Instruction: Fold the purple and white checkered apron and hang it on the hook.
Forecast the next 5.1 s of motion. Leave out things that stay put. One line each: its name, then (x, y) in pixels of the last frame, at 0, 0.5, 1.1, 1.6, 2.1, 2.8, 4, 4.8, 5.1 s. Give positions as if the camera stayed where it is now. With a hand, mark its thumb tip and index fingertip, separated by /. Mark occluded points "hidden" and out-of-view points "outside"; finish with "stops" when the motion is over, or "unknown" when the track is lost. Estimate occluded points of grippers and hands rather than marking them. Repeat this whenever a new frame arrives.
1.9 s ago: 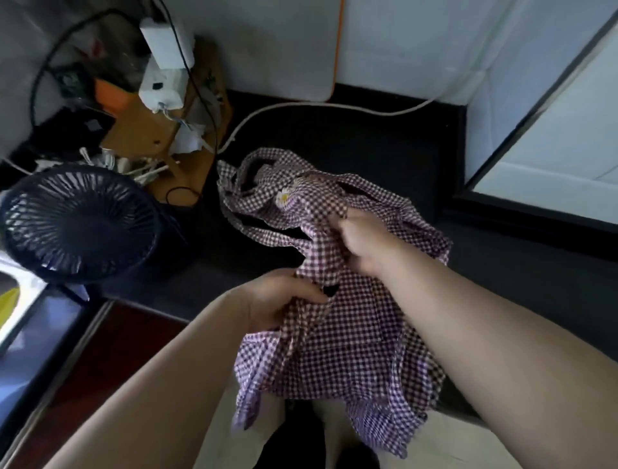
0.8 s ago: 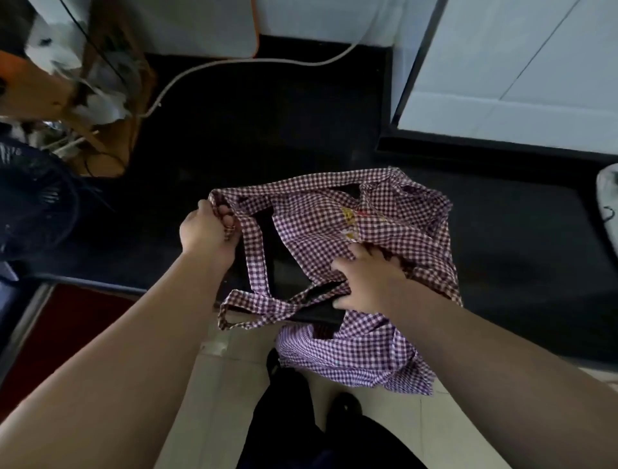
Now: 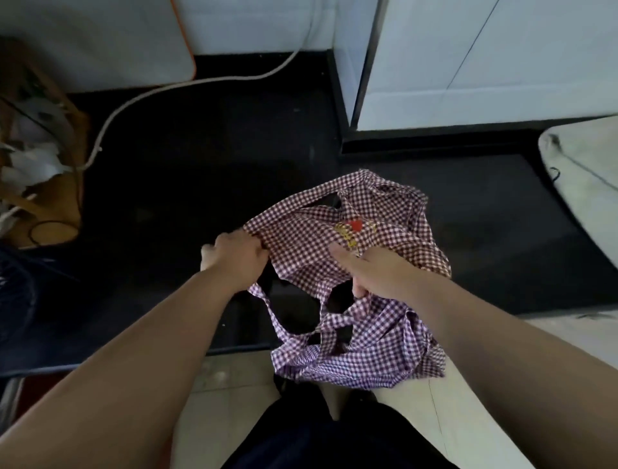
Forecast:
purple and white checkered apron: (357, 276) (349, 267) (379, 331) outside outside outside outside outside outside
left hand: (264, 244)/(260, 249) (222, 249)/(207, 237) (296, 276)/(305, 255) outside outside outside outside unknown
right hand: (330, 251)/(355, 296) (323, 291)/(332, 275) (343, 250)/(344, 259) outside outside outside outside/(421, 434) (535, 446)/outside (480, 247)/(527, 73)

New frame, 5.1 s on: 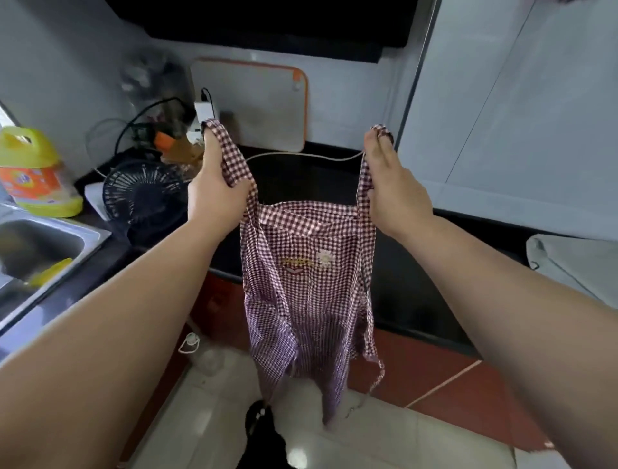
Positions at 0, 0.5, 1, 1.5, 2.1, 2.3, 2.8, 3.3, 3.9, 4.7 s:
purple and white checkered apron: (309, 290) (301, 215) (296, 213) (301, 236) (306, 234) (304, 234) (301, 236) (295, 225) (294, 227) (286, 219)
left hand: (246, 177)/(201, 123) (263, 102)/(238, 69) (276, 139)/(279, 131) (265, 242)/(267, 230) (282, 211)/(274, 195) (279, 213)/(268, 198) (258, 201)/(250, 199) (252, 188)/(247, 195) (230, 229)/(233, 224) (201, 267)/(208, 273)
right hand: (374, 190)/(370, 124) (355, 103)/(364, 70) (329, 128)/(339, 131) (303, 236)/(314, 230) (317, 204)/(326, 185) (301, 208)/(311, 217) (297, 213)/(308, 216) (300, 191)/(301, 200) (279, 203)/(287, 198) (256, 264)/(265, 275)

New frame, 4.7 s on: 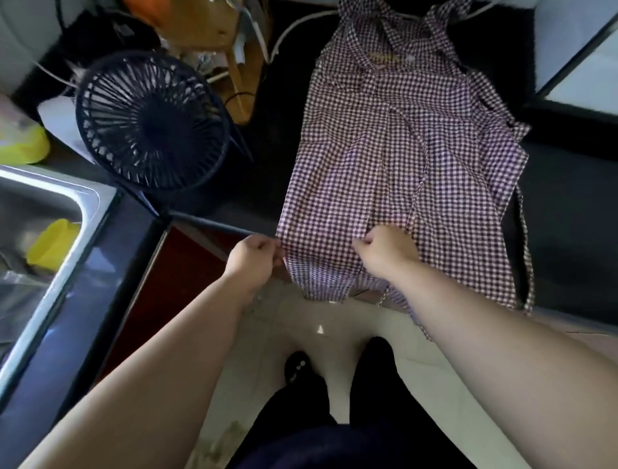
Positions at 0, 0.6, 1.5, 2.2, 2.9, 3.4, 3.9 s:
purple and white checkered apron: (401, 160) (401, 174) (408, 185) (407, 177) (430, 168) (429, 170) (424, 163)
left hand: (269, 242)/(281, 249) (305, 239)/(311, 238) (309, 242)/(327, 268) (348, 231)/(342, 204) (453, 198)/(407, 166) (448, 205)/(416, 141) (481, 240)/(461, 188)
right hand: (351, 235)/(366, 248) (351, 266)/(370, 243) (388, 258)/(397, 252) (443, 220)/(450, 215) (602, 118)/(587, 133) (530, 145)/(528, 153) (565, 176)/(563, 187)

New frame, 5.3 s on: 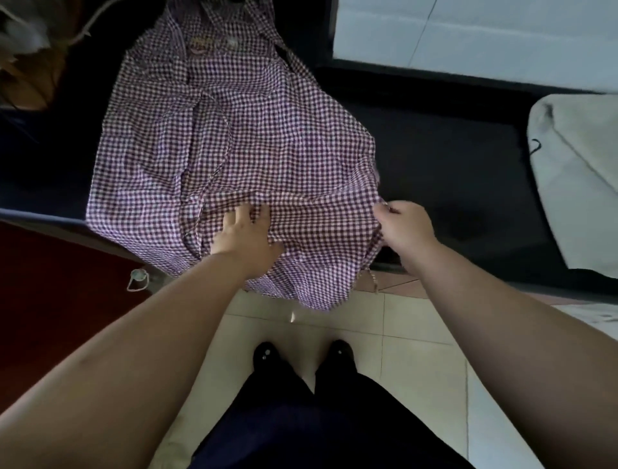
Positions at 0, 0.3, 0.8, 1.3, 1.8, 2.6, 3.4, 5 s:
purple and white checkered apron: (237, 155) (242, 164) (222, 152) (193, 133) (198, 136) (196, 126) (200, 133) (202, 135)
left hand: (284, 241)/(264, 200) (285, 241)/(280, 210) (293, 237)/(281, 190) (209, 188)/(199, 168) (208, 152)/(208, 141) (180, 84)/(189, 78) (189, 102)/(184, 89) (199, 140)/(209, 122)
right hand: (375, 199)/(373, 222) (348, 250)/(356, 245) (301, 179)/(299, 153) (211, 149)/(215, 166) (261, 102)/(271, 89) (192, 111)/(195, 89) (225, 75)/(236, 46) (319, 36)/(322, 42)

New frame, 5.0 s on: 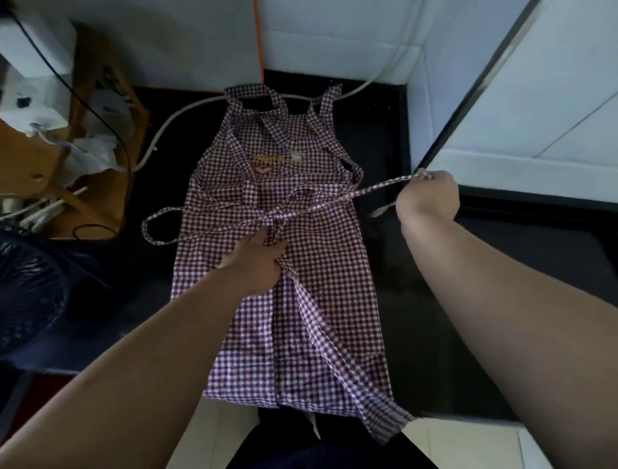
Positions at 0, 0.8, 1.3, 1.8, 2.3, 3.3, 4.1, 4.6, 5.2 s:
purple and white checkered apron: (285, 261) (278, 248) (271, 244) (262, 258) (265, 253) (269, 297) (264, 281) (263, 303) (262, 306)
left hand: (277, 262)/(283, 236) (257, 215)/(235, 184) (255, 273)/(246, 233) (253, 298)/(238, 271) (270, 349)/(256, 311) (218, 406)/(217, 375) (290, 418)/(295, 416) (260, 441)/(239, 419) (212, 392)/(212, 366)
right hand: (425, 176)/(422, 175) (303, 204)/(323, 171) (282, 244)/(297, 248) (303, 307)/(298, 299) (328, 363)/(362, 321) (361, 408)/(382, 378) (370, 417)/(374, 418) (356, 427)/(363, 426) (318, 352)/(327, 318)

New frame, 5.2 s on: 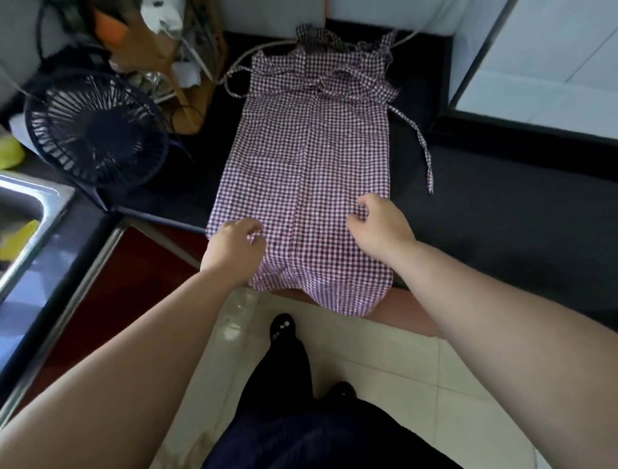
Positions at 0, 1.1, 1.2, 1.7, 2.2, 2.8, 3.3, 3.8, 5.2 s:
purple and white checkered apron: (307, 169) (328, 160) (328, 160) (333, 145) (333, 150) (335, 144) (334, 141) (337, 145) (334, 153)
left hand: (260, 231)/(261, 220) (298, 81)/(292, 94) (298, 71)/(291, 86) (294, 56)/(285, 76) (313, 59)/(302, 68) (304, 38)/(288, 44) (324, 70)/(332, 73) (334, 95)/(338, 94) (250, 97)/(234, 88)
right hand: (348, 210)/(357, 194) (404, 82)/(421, 93) (407, 78)/(419, 102) (397, 18)/(398, 18) (397, 76)/(396, 87) (415, 32)/(422, 31) (394, 78)/(385, 85) (412, 66)/(416, 78) (418, 108)/(426, 95)

